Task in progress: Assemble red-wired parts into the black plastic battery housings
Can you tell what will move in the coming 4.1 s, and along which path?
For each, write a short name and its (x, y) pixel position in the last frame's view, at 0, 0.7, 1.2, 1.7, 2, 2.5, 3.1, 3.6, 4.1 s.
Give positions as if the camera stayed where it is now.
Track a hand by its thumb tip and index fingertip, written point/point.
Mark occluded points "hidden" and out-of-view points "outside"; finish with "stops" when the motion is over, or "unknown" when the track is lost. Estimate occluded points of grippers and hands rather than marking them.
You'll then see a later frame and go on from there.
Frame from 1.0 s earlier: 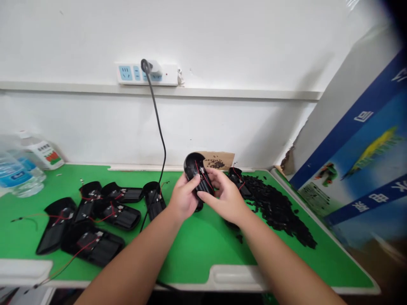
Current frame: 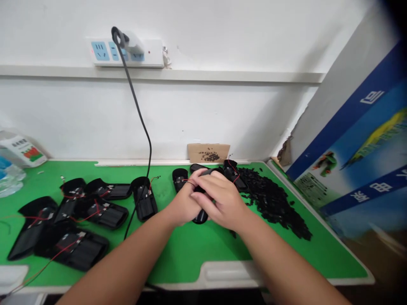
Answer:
black battery housing with red wires: (201, 202) (202, 191) (200, 189) (200, 186) (200, 175) (203, 177) (203, 187) (199, 188) (197, 185)
left hand: (216, 196)/(208, 170) (201, 176)/(203, 170) (204, 194)/(203, 169) (207, 191)/(196, 157) (210, 191)/(198, 158) (209, 193)/(206, 162) (207, 198)/(205, 163) (198, 188)/(199, 162) (200, 183)/(196, 162)
right hand: (197, 195)/(189, 183) (204, 177)/(202, 167) (200, 183)/(200, 174) (214, 176)/(221, 170) (204, 180)/(199, 179) (205, 180)/(203, 180) (212, 174)/(207, 174) (214, 172)/(214, 162) (205, 179)/(198, 165)

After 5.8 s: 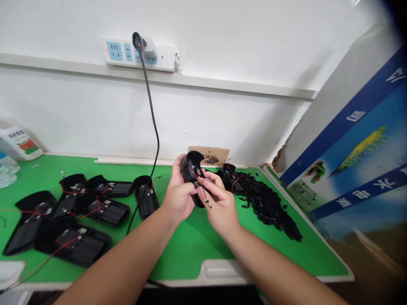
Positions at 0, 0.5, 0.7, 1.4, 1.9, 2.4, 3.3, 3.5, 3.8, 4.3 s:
black battery housing with red wires: (193, 175) (196, 180) (197, 180) (196, 181) (195, 182) (195, 182) (205, 202) (203, 194) (201, 193) (199, 191)
left hand: (197, 192)/(185, 156) (203, 184)/(189, 157) (203, 181)/(190, 156) (204, 181)/(188, 155) (204, 181)/(188, 156) (204, 182)/(189, 157) (216, 188)/(216, 172) (215, 185)/(209, 173) (215, 186)/(207, 176) (212, 183)/(202, 177)
right hand: (199, 188)/(196, 178) (202, 186)/(200, 178) (207, 183)/(208, 176) (205, 186)/(206, 176) (205, 188)/(205, 176) (200, 192)/(197, 178) (204, 198)/(204, 177) (228, 174)/(213, 163) (219, 172)/(205, 164) (228, 163)/(214, 162)

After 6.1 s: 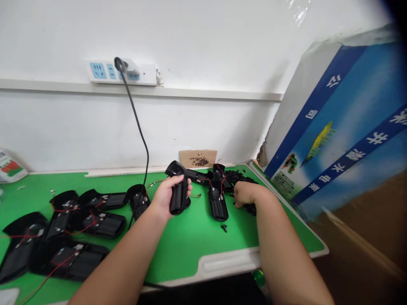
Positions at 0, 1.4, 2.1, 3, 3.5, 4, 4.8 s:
black battery housing with red wires: (177, 187) (187, 195) (187, 196) (187, 195) (190, 197) (190, 197) (188, 193)
small black plastic piece: hidden (211, 176) (200, 184) (200, 186) (202, 188) (203, 190) (198, 185)
left hand: (184, 177)/(188, 180) (196, 187)/(194, 185) (195, 187)/(199, 188) (197, 187)/(196, 187) (200, 190)/(195, 184) (201, 190)/(194, 183) (196, 184)/(186, 175)
right hand: (240, 208)/(239, 203) (211, 176)/(213, 179) (206, 186)/(202, 178) (203, 187)/(200, 187) (203, 191)/(204, 188) (203, 194)/(205, 190) (197, 190)/(194, 189)

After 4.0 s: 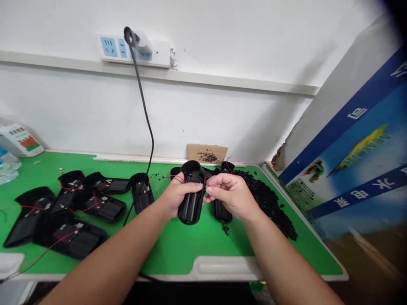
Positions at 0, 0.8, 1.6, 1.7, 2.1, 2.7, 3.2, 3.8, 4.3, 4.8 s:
black battery housing with red wires: (191, 192) (190, 187) (194, 190) (195, 189) (197, 189) (200, 189) (201, 190) (189, 184) (192, 184) (193, 187)
small black plastic piece: (206, 186) (201, 181) (204, 183) (205, 182) (207, 184) (207, 185) (206, 186) (198, 182) hidden hidden
left hand: (204, 186)/(197, 178) (200, 179)/(190, 168) (202, 181)/(193, 171) (203, 181)/(194, 172) (205, 183)/(198, 168) (204, 185)/(197, 169) (202, 187)/(196, 171) (196, 181)/(186, 167) (199, 188)/(190, 169) (199, 191)/(190, 172)
right hand: (206, 190)/(208, 187) (200, 186)/(197, 184) (203, 190)/(202, 197) (205, 190)/(204, 199) (209, 188)/(210, 202) (207, 192)/(209, 203) (208, 193)/(207, 204) (201, 188)/(196, 185) (204, 190)/(195, 177) (200, 189)/(197, 177)

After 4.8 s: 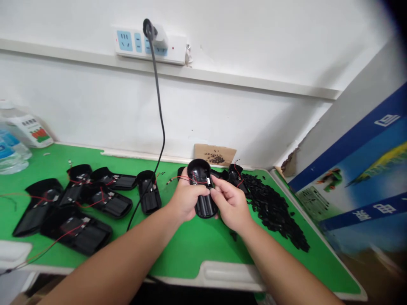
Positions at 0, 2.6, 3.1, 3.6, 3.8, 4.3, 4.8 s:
black battery housing with red wires: (202, 187) (112, 190) stops
black battery housing with red wires: (181, 173) (188, 183) (188, 184) (190, 178) (192, 177) (193, 179) (193, 181)
black battery housing with red wires: (217, 175) (217, 175) (217, 175) (207, 173) (208, 161) (212, 158) (217, 161)
left hand: (209, 192)/(200, 172) (179, 168)/(176, 164) (184, 169)/(183, 166) (185, 170)/(185, 168) (185, 170)/(186, 168) (185, 169)/(184, 166) (185, 165)/(184, 164)
right hand: (209, 191)/(206, 177) (185, 198)/(193, 181) (204, 175)/(207, 168) (221, 174)/(222, 167) (223, 164)/(224, 158) (231, 155)/(227, 154) (233, 161)/(235, 158)

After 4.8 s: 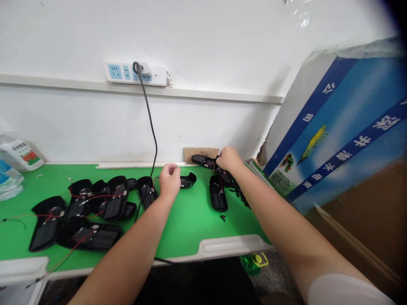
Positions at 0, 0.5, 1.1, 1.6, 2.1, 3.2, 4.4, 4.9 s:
black battery housing with red wires: (187, 180) (187, 181) (189, 179) (204, 183) (211, 193) stops
black battery housing with red wires: (205, 161) (199, 174) stops
black battery housing with red wires: (218, 194) (218, 194) (218, 194) (220, 190) (226, 188) (225, 197) stops
black battery housing with red wires: (147, 192) (147, 192) (147, 192) (147, 192) (147, 192) (147, 192) (141, 198) (140, 199)
black battery housing with red wires: (90, 235) (90, 235) (90, 235) (90, 235) (90, 235) (90, 235) (86, 247) outside
left hand: (179, 168)/(177, 167) (178, 168)/(177, 167) (189, 185)/(188, 178) (202, 185)/(201, 176) (205, 200)/(209, 183) (32, 257)/(24, 247) (98, 245)/(87, 254) (7, 239)/(10, 237)
right hand: (218, 160)/(219, 157) (217, 165)/(216, 164) (241, 192)/(237, 196) (223, 200)/(216, 195) (224, 197)/(225, 186) (193, 245)/(183, 230) (144, 212)/(141, 191) (136, 213)/(135, 196)

